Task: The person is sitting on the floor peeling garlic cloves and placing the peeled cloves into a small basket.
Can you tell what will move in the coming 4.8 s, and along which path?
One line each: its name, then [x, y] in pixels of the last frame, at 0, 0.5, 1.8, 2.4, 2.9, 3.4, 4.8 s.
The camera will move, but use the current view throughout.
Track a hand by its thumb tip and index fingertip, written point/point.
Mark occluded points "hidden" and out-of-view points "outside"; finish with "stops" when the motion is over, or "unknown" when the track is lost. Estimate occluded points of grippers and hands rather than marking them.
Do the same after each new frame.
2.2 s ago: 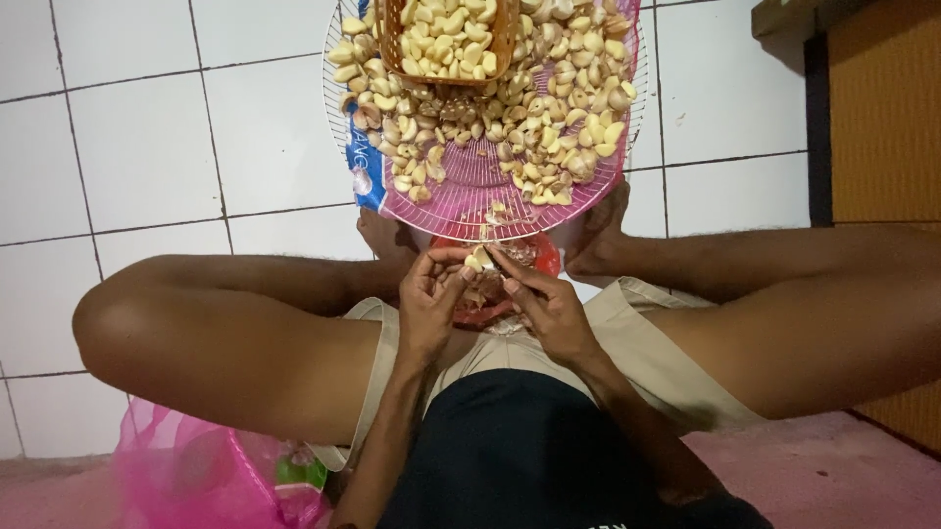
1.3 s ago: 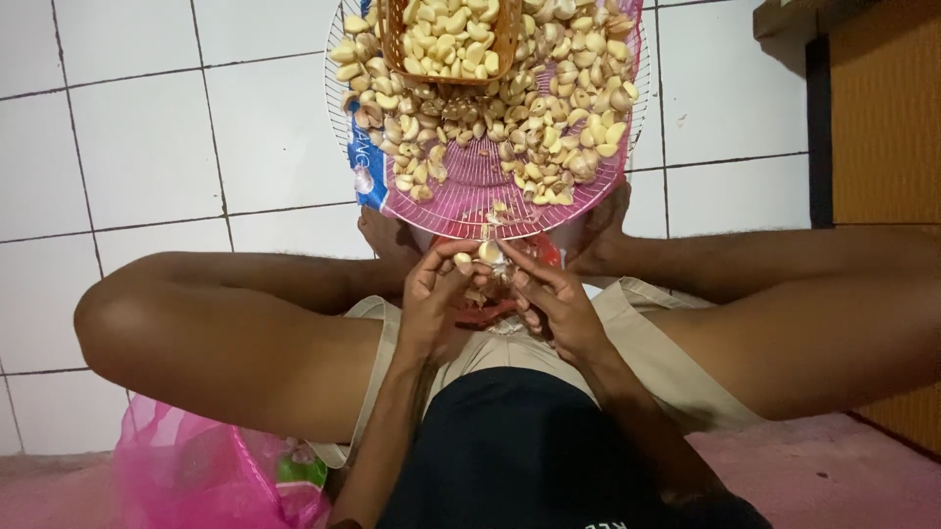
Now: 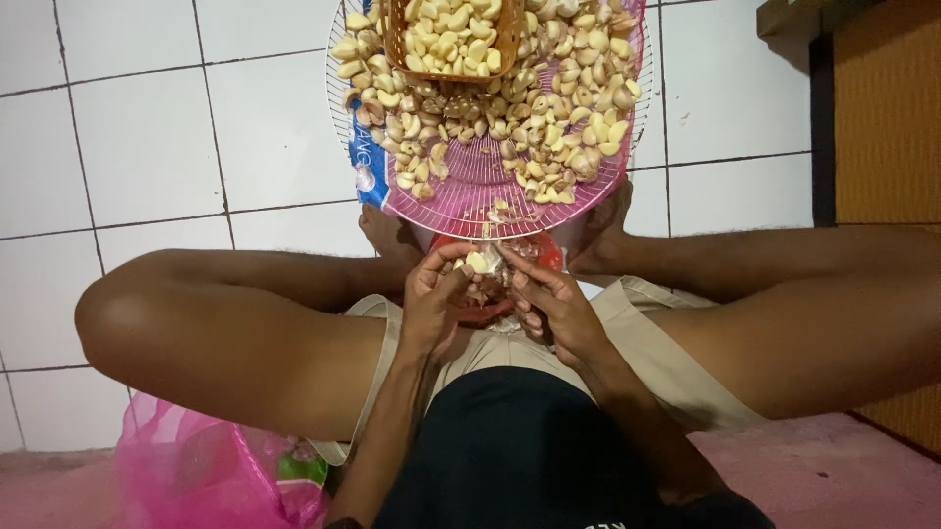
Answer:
garlic clove: [473, 262] [471, 259] [445, 159] hidden hidden hidden hidden
garlic clove: hidden hidden hidden hidden hidden [465, 251] [482, 267]
left hand: [473, 270]/[474, 251] [470, 269]/[467, 250] [435, 156]/[436, 130] [522, 181]/[525, 171] [529, 189]/[528, 178] [476, 272]/[472, 243] [478, 273]/[487, 259]
right hand: [519, 279]/[505, 247] [515, 288]/[499, 255] [516, 285]/[501, 256] [507, 296]/[493, 274] [509, 297]/[499, 272] [512, 282]/[501, 249] [510, 288]/[496, 255]

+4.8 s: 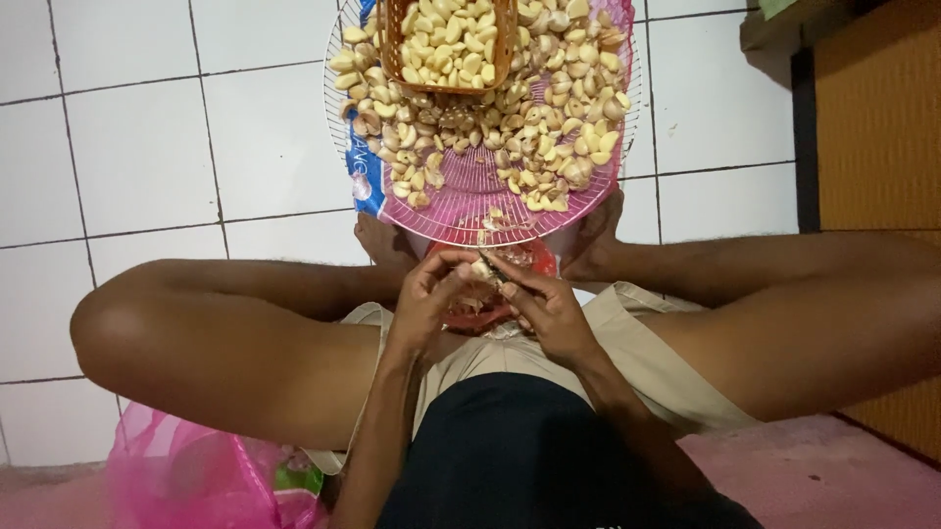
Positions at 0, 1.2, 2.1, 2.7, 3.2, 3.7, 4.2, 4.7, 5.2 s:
small dark knife: [501, 273] [520, 262] [509, 271] [507, 277] [505, 278] [504, 277] [511, 277] [504, 278] [504, 281]
garlic clove: [481, 269] [459, 260] hidden hidden hidden hidden hidden hidden hidden
left hand: [477, 275]/[485, 260] [455, 264]/[463, 247] [492, 212]/[488, 201] [493, 216]/[496, 212] [522, 221]/[538, 211] [523, 222]/[532, 212] [470, 282]/[475, 267] [461, 278]/[461, 266] [493, 233]/[477, 223]
right hand: [508, 289]/[494, 256] [519, 273]/[513, 241] [516, 288]/[499, 258] [515, 291]/[499, 271] [514, 294]/[501, 282] [514, 294]/[501, 277] [516, 294]/[496, 263] [511, 296]/[497, 273] [512, 293]/[500, 278]

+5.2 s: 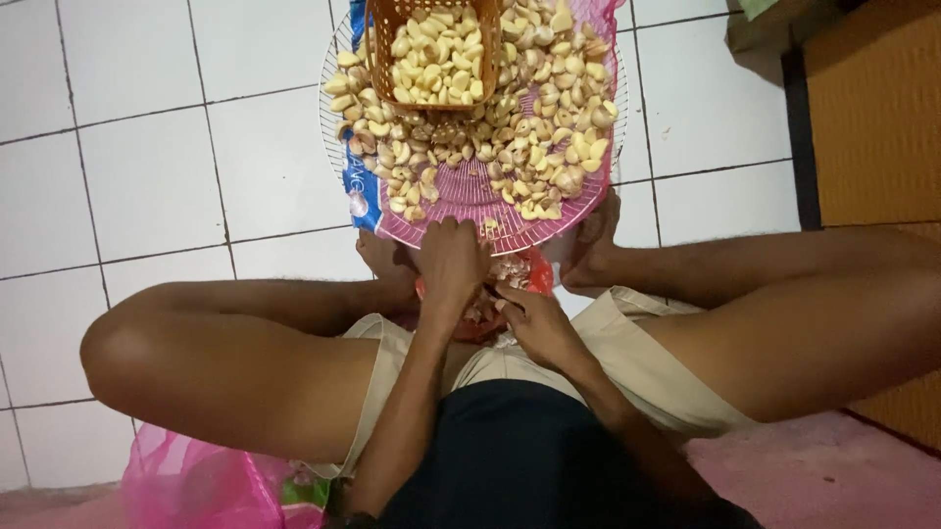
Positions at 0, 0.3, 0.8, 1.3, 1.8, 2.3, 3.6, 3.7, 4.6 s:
garlic clove: hidden hidden [489, 218] [465, 261] [467, 285] [471, 290] [472, 280] [472, 275] [469, 282]
left hand: [486, 248]/[470, 238] [477, 244]/[466, 246] [484, 218]/[486, 207] [469, 265]/[462, 243] [473, 294]/[463, 280] [472, 295]/[464, 284] [470, 285]/[469, 272] [470, 288]/[470, 275] [465, 290]/[465, 281]
right hand: [505, 307]/[493, 293] [505, 311]/[489, 290] [507, 309]/[487, 283] [498, 306]/[486, 281] [497, 312]/[482, 276] [491, 304]/[477, 273] [497, 301]/[485, 271] [502, 300]/[491, 266] [498, 307]/[481, 276]

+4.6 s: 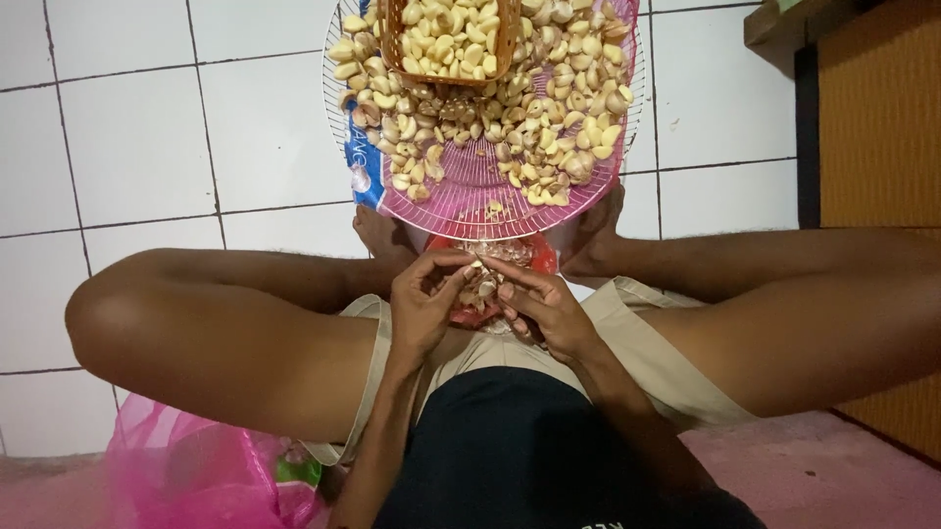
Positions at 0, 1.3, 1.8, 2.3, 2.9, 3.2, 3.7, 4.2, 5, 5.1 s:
small dark knife: [500, 276] [502, 277] [501, 270] [501, 274] [503, 275] [498, 270] [501, 269] [513, 260] [496, 279] [492, 278]
garlic clove: hidden hidden hidden [501, 162] [477, 265] [474, 260] [478, 260] [479, 267] [465, 265] [464, 265]
left hand: [472, 272]/[473, 263] [446, 85]/[430, 47] [502, 159]/[513, 140] [502, 166]/[501, 155] [475, 270]/[480, 254] [477, 269]/[478, 255] [470, 269]/[474, 248] [480, 273]/[471, 251] [458, 261]/[467, 250] [457, 261]/[464, 246]
right hand: [505, 291]/[488, 259] [505, 289]/[485, 259] [509, 289]/[495, 260] [506, 289]/[492, 260] [509, 292]/[493, 258] [503, 289]/[490, 256] [508, 283]/[494, 253] [519, 276]/[508, 239] [509, 292]/[491, 263] [509, 292]/[489, 264]

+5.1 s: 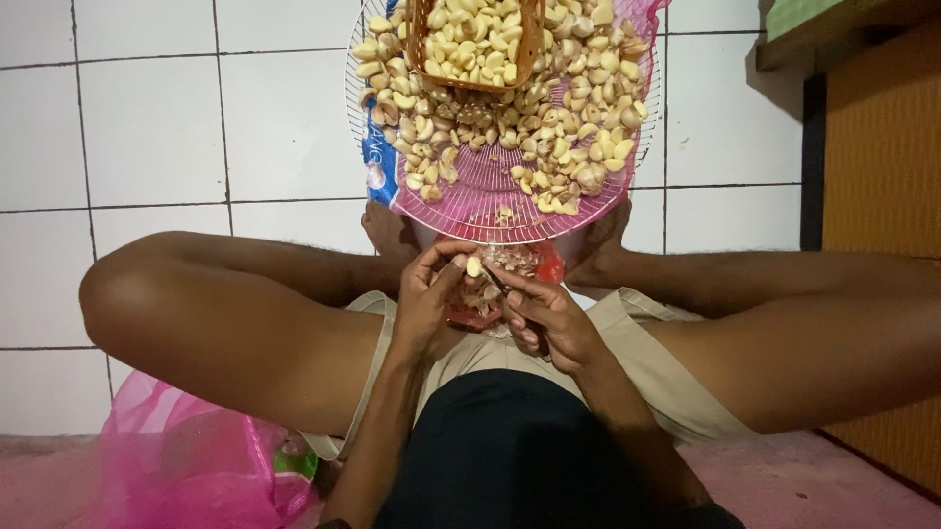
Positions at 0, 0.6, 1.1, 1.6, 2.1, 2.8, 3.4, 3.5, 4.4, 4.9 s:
small dark knife: [498, 281] [513, 267] [504, 279] [506, 283] [510, 272] [525, 265] [518, 272] [518, 272] [521, 269] [530, 266]
garlic clove: [473, 266] [466, 248] hidden hidden hidden hidden hidden hidden hidden hidden
garlic clove: hidden hidden hidden hidden [510, 183] [494, 254] stops
left hand: [467, 261]/[474, 248] [464, 258]/[470, 229] [458, 76]/[459, 51] [518, 179]/[522, 171] [508, 194]/[513, 185] [491, 260]/[490, 241] [493, 268]/[488, 250] [493, 266]/[487, 248] [497, 265]/[487, 239] [495, 269]/[492, 249]
right hand: [515, 295]/[496, 267] [525, 284]/[513, 251] [508, 295]/[493, 263] [504, 301]/[498, 263] [514, 293]/[508, 257] [529, 286]/[520, 245] [516, 293]/[506, 249] [516, 293]/[507, 249] [525, 286]/[517, 251] [533, 281]/[529, 246]

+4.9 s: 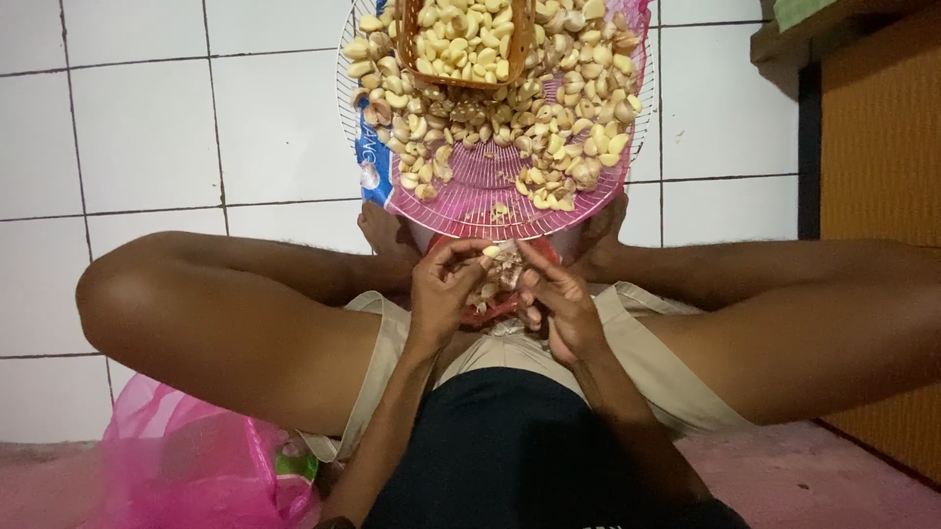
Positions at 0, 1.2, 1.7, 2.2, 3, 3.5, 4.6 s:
small dark knife: [525, 262] [510, 268] [511, 265] [522, 260] [540, 249] [503, 267] [508, 279]
left hand: [489, 265]/[486, 246] [480, 257]/[484, 240] [486, 261]/[482, 242] [479, 259]/[473, 242] [481, 256]/[476, 239] [470, 54]/[450, 14] [522, 164]/[519, 155]
right hand: [528, 276]/[523, 242] [520, 282]/[506, 250] [517, 281]/[506, 246] [530, 276]/[518, 242] [548, 267]/[543, 227] [508, 286]/[493, 250] [506, 296]/[493, 266]

